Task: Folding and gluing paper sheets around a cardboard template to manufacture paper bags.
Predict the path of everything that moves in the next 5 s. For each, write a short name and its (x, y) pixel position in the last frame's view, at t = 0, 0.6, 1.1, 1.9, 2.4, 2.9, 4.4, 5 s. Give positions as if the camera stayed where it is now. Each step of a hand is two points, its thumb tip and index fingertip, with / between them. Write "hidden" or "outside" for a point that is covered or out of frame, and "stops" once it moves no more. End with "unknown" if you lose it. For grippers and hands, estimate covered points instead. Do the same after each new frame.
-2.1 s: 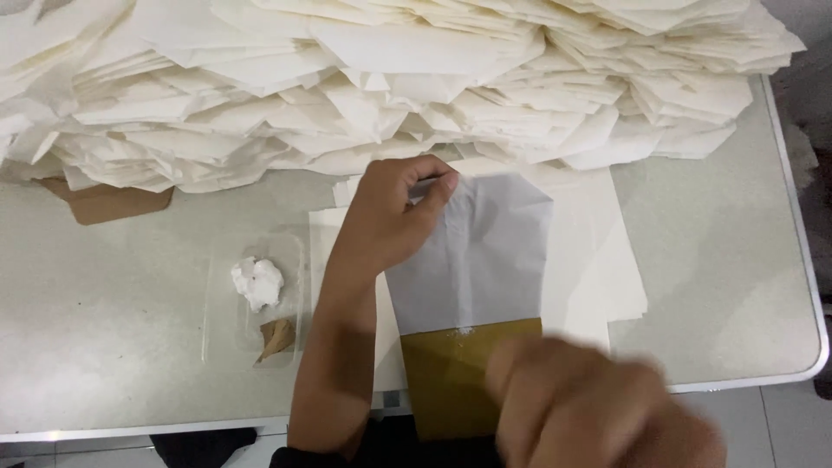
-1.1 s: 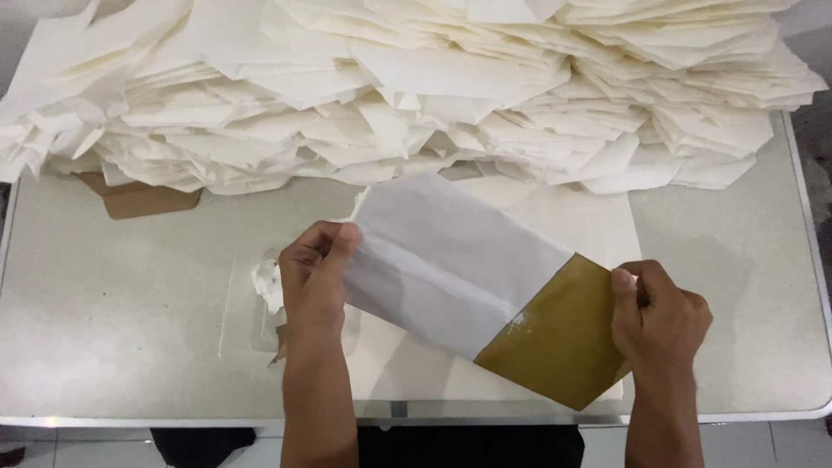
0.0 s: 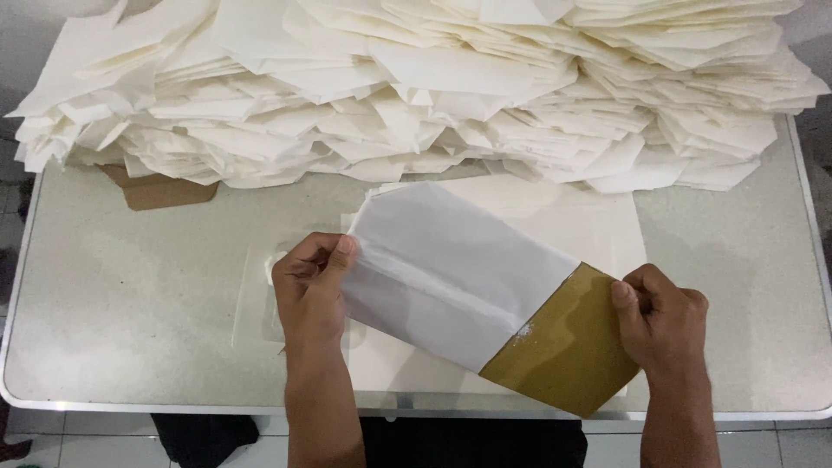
olive-brown cardboard template: (530, 325) (477, 199) (538, 236) (568, 240) (568, 248) (564, 255) (589, 328) (565, 327)
white paper bag: (451, 270) (373, 219) (441, 246) (481, 251) (479, 271) (474, 283) (492, 310) (483, 308)
left hand: (351, 237)/(358, 249) (285, 248)/(296, 267) (349, 261)/(361, 279) (414, 283)/(414, 258) (430, 317)/(427, 278) (436, 325)/(429, 282) (436, 293)/(431, 285) (404, 278)/(402, 303)
right hand: (620, 283)/(628, 302) (620, 287)/(605, 256) (550, 280)/(567, 268) (653, 260)/(663, 253) (610, 266)/(642, 252) (605, 258)/(622, 255) (592, 233)/(601, 231) (607, 235)/(594, 262)

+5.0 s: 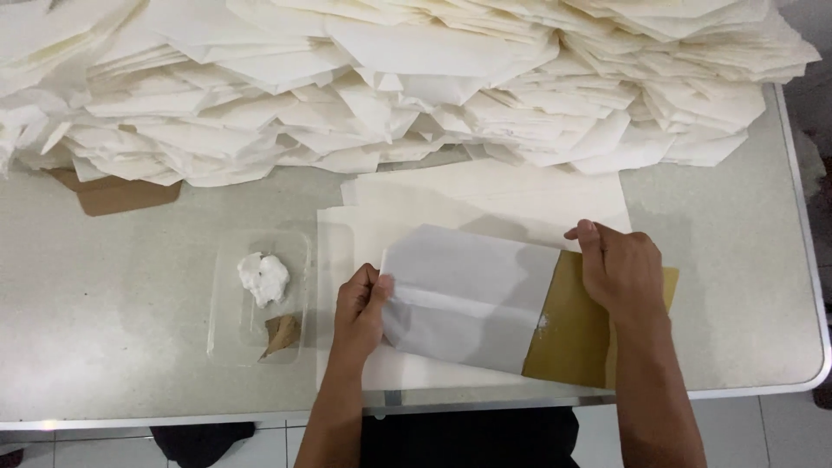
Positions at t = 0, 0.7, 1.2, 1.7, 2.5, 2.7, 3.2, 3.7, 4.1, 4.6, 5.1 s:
olive-brown cardboard template: (549, 315) (612, 327) (560, 295) (549, 311) (556, 332) stops
white paper bag: (465, 299) (448, 293) (410, 238) (405, 237) (471, 280) (460, 290) (470, 278) (448, 221) (443, 208) (453, 220) (453, 219)
left hand: (382, 273)/(382, 299) (366, 273)/(366, 297) (344, 197)/(345, 211) (330, 197)/(331, 209) (446, 221)/(441, 229) (438, 230)/(434, 239) (430, 218)/(424, 232) (362, 208)/(375, 213) (375, 234)/(379, 231) (380, 253)/(377, 244) (377, 251)/(372, 237)
right hand: (589, 217)/(577, 245) (690, 237)/(676, 239) (606, 243)/(587, 235) (517, 206)/(523, 220) (515, 215)/(514, 228) (512, 212)/(504, 222) (517, 203)/(504, 218) (551, 232)/(536, 213) (528, 242)/(540, 235) (520, 231)/(536, 220) (529, 232)/(529, 226)

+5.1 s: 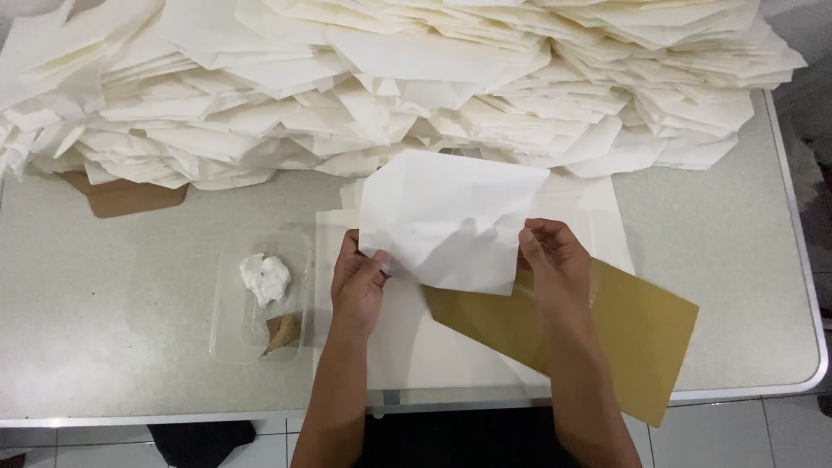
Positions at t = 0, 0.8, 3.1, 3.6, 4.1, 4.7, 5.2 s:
white paper bag: (451, 221) (479, 275) (458, 301) (435, 289) (475, 248) (477, 188) (525, 103)
left hand: (377, 253)/(372, 239) (372, 224)/(387, 202) (363, 242)/(398, 199) (362, 222)/(416, 195) (371, 238)/(423, 210) (431, 231)/(419, 218) (459, 203)/(444, 185)
right hand: (525, 232)/(525, 227) (475, 334)/(481, 310) unknown

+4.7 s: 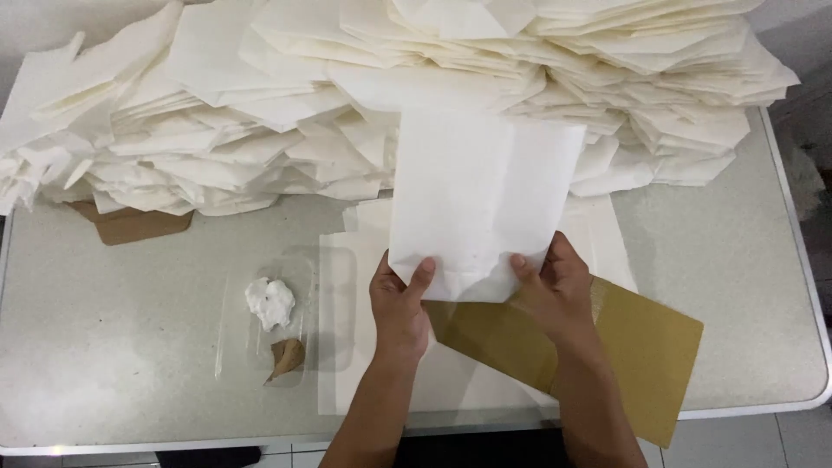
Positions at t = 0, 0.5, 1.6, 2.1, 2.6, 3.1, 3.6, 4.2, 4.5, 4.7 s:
olive-brown cardboard template: (553, 341) (553, 341) (553, 341) (566, 327) (602, 303) (487, 287) (484, 299) (443, 253) stops
white paper bag: (478, 208) (525, 125) (458, 14) stops
left hand: (434, 254)/(422, 240) (462, 226)/(446, 209) (477, 294)/(468, 263) (495, 363)/(450, 279) (464, 313)/(406, 264) (428, 207)/(435, 198) (457, 253)/(437, 218) (403, 236)/(401, 233) (407, 227)/(399, 216) (414, 229)/(399, 216)
right hand: (516, 257)/(520, 240) (585, 213)/(628, 203) (584, 268)/(596, 232) (584, 286)/(597, 272) (563, 224)/(593, 245) (399, 277)/(409, 264) (532, 239)/(570, 228) (507, 219)/(513, 209) (503, 210)/(521, 200) (424, 251)/(450, 216)

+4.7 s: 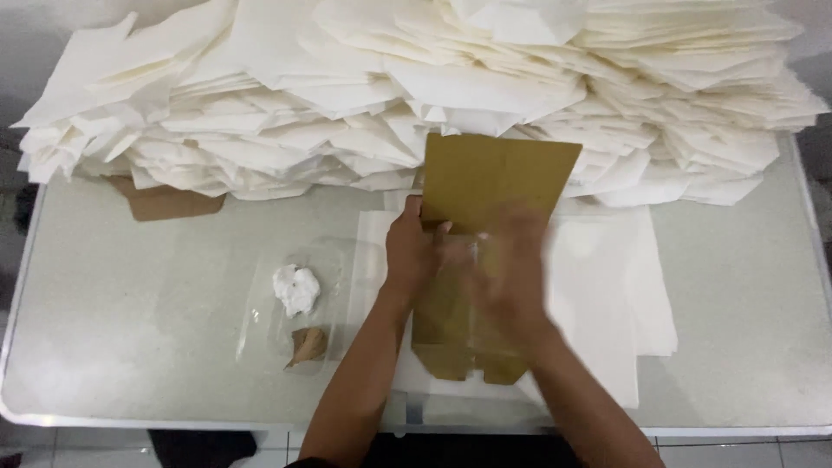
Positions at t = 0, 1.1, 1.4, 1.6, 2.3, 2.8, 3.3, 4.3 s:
olive-brown cardboard template: (477, 247) (480, 249) (496, 248) (495, 249) (505, 243) (504, 242) (504, 241) (492, 241)
left hand: (445, 225)/(430, 211) (444, 219)/(433, 217) (451, 220)/(442, 220) (454, 221)/(444, 219) (462, 210)/(456, 209) (462, 212)/(456, 210) (463, 211)/(453, 212) (455, 220)/(442, 213)
right hand: (461, 244)/(490, 211) (571, 260)/(603, 230) (576, 267)/(597, 230) (564, 276)/(594, 236) (583, 275)/(629, 238) (590, 278)/(630, 249) (579, 296)/(609, 254) (503, 295)/(500, 267)

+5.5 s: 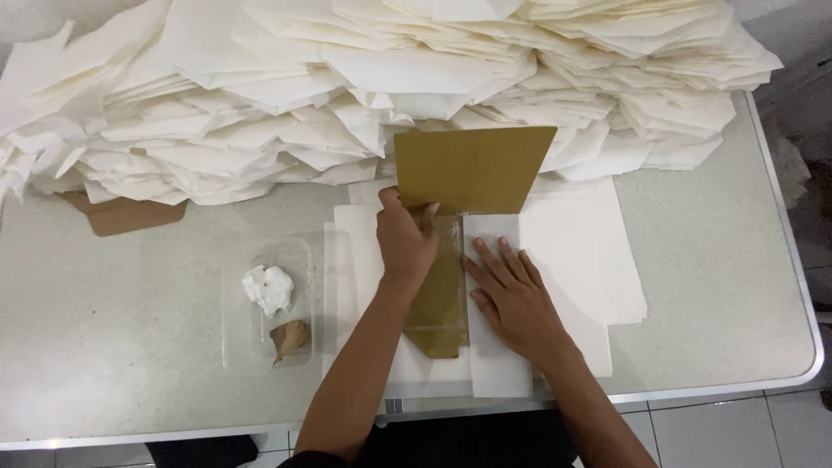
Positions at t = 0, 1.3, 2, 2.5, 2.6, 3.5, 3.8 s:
white paper sheet: (474, 299) (475, 301) (472, 298) (472, 290) (472, 292) (481, 277) (481, 277)
small brown glue spreader: (289, 338) (289, 338) (289, 338) (289, 338) (289, 338) (265, 304) (287, 267)
left hand: (434, 206)/(406, 195) (431, 205)/(405, 202) (420, 205)/(397, 199) (512, 344)/(507, 325) (504, 340)/(502, 328) (520, 333)/(511, 313) (506, 345)/(503, 319)
right hand: (474, 291)/(460, 259) (477, 300)/(462, 268) (479, 290)/(471, 252) (489, 251)/(487, 217) (456, 262)/(450, 222) (286, 303)/(285, 306) (311, 261)/(303, 250)

